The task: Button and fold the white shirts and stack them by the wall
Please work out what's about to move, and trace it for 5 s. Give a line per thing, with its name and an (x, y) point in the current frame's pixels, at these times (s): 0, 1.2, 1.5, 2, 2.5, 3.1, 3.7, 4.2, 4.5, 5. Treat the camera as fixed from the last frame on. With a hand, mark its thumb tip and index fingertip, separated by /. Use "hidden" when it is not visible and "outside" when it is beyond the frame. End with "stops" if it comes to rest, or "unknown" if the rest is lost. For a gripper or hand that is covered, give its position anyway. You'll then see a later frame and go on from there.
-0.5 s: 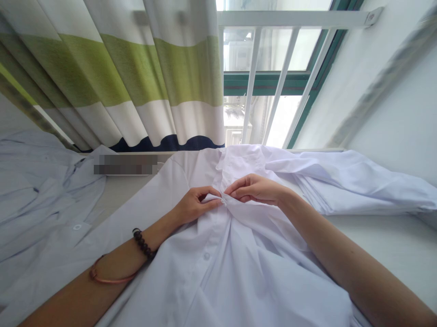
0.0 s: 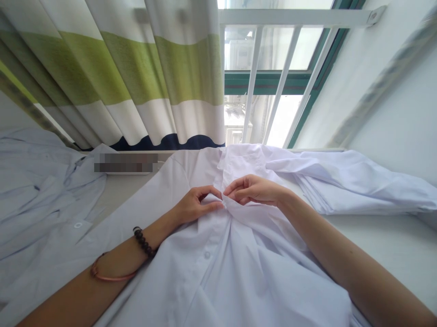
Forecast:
left hand: (223, 206)/(221, 202) (225, 203)/(223, 203) (223, 203)/(224, 206) (223, 206)/(226, 209) (222, 201)/(218, 197) (227, 206)/(223, 219) (223, 209)/(215, 218) (225, 210)/(216, 222) (222, 214)/(214, 225) (222, 213)/(211, 222)
right hand: (231, 199)/(225, 197) (229, 206)/(225, 202) (230, 204)/(225, 204) (233, 211)/(235, 216) (233, 203)/(230, 207) (229, 205)/(231, 210) (228, 208)/(232, 214) (227, 210)/(231, 216) stops

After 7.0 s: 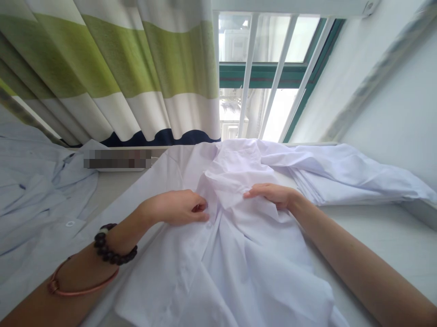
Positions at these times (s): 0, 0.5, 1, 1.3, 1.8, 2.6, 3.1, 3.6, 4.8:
white button-up shirt: (225, 223) (234, 216) (235, 223) (232, 223) (233, 223) (235, 227) (231, 227) (233, 233) (235, 237)
left hand: (211, 218)/(194, 218) (223, 191)/(211, 186) (234, 215)/(230, 208) (226, 198)/(225, 199) (217, 197)/(210, 197) (228, 205)/(223, 201) (225, 202)/(219, 200) (227, 212)/(221, 205) (230, 218)/(224, 210)
right hand: (243, 196)/(246, 200) (269, 197)/(260, 197) (242, 225)/(239, 225) (235, 189)/(244, 198) (238, 199)/(244, 203) (233, 210)/(231, 211) (229, 202)/(232, 203) (233, 210)/(236, 207) (233, 213)/(236, 210)

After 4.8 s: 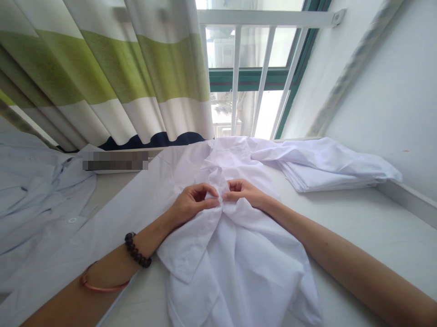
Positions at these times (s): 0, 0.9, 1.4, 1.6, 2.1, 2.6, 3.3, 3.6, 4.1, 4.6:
left hand: (220, 203)/(215, 198) (220, 202)/(216, 198) (220, 201)/(216, 198) (220, 200)/(216, 197) (220, 198)/(218, 195) (220, 201)/(224, 194) (218, 198)/(218, 198) stops
right hand: (222, 199)/(226, 197) (224, 197)/(228, 199) (228, 192)/(225, 197) (227, 195)/(225, 196) (225, 195)/(224, 196) (222, 196)/(222, 200) (221, 198)/(223, 203) (220, 200)/(222, 206) (219, 202)/(223, 203) (221, 199)/(223, 201)

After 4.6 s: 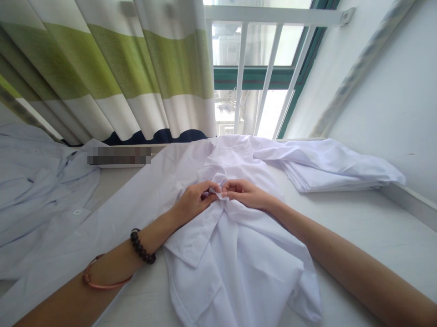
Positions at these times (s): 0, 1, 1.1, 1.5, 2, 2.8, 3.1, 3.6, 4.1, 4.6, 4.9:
left hand: (219, 195)/(219, 194) (218, 193)/(219, 196) (219, 197)/(220, 198) (217, 192)/(207, 204) (216, 195)/(215, 202) (221, 198)/(217, 201) (221, 198)/(214, 203) stops
right hand: (223, 196)/(224, 198) (224, 193)/(228, 201) (223, 192)/(228, 200) (220, 195)/(228, 203) (222, 196)/(224, 202) (221, 199)/(229, 203) (221, 201)/(230, 202) (222, 199)/(227, 206) stops

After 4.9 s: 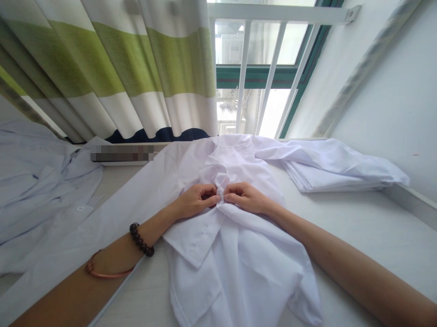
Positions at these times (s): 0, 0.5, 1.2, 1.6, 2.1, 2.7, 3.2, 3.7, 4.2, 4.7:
left hand: (223, 198)/(215, 204) (222, 198)/(215, 205) (220, 199)/(214, 206) (222, 199)/(214, 205) (220, 199)/(214, 205) (221, 199)/(215, 204) (220, 202)/(213, 205) (213, 192)/(204, 196) (212, 189)/(217, 172) (212, 183)/(217, 170)
right hand: (227, 198)/(230, 205) (227, 198)/(230, 204) (227, 198)/(231, 205) (227, 198)/(230, 205) (227, 199)/(232, 206) (225, 200)/(230, 207) (226, 200)/(230, 206) (238, 199)/(241, 206) (238, 187)/(238, 190) (242, 186)/(236, 187)

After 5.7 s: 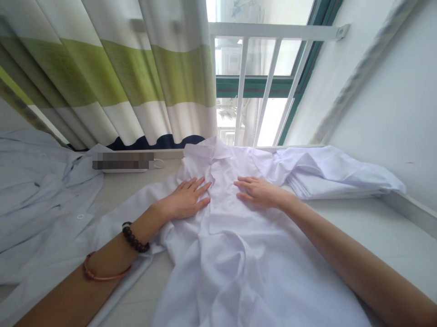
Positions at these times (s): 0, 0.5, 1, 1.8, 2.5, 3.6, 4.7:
white button-up shirt: (225, 236) (225, 232) (219, 224) (223, 215) (213, 220) (215, 220) (213, 228)
left hand: (209, 201)/(210, 185) (203, 157)/(196, 158) (204, 161)/(200, 165) (204, 154)/(204, 152) (204, 152)/(197, 146) (196, 156)/(199, 157) (188, 152)/(192, 152)
right hand: (237, 195)/(233, 187) (229, 164)/(236, 169) (221, 149)/(231, 156) (221, 148)/(225, 156) (219, 154)/(223, 158) (227, 154)/(226, 149) (222, 139)/(232, 151)

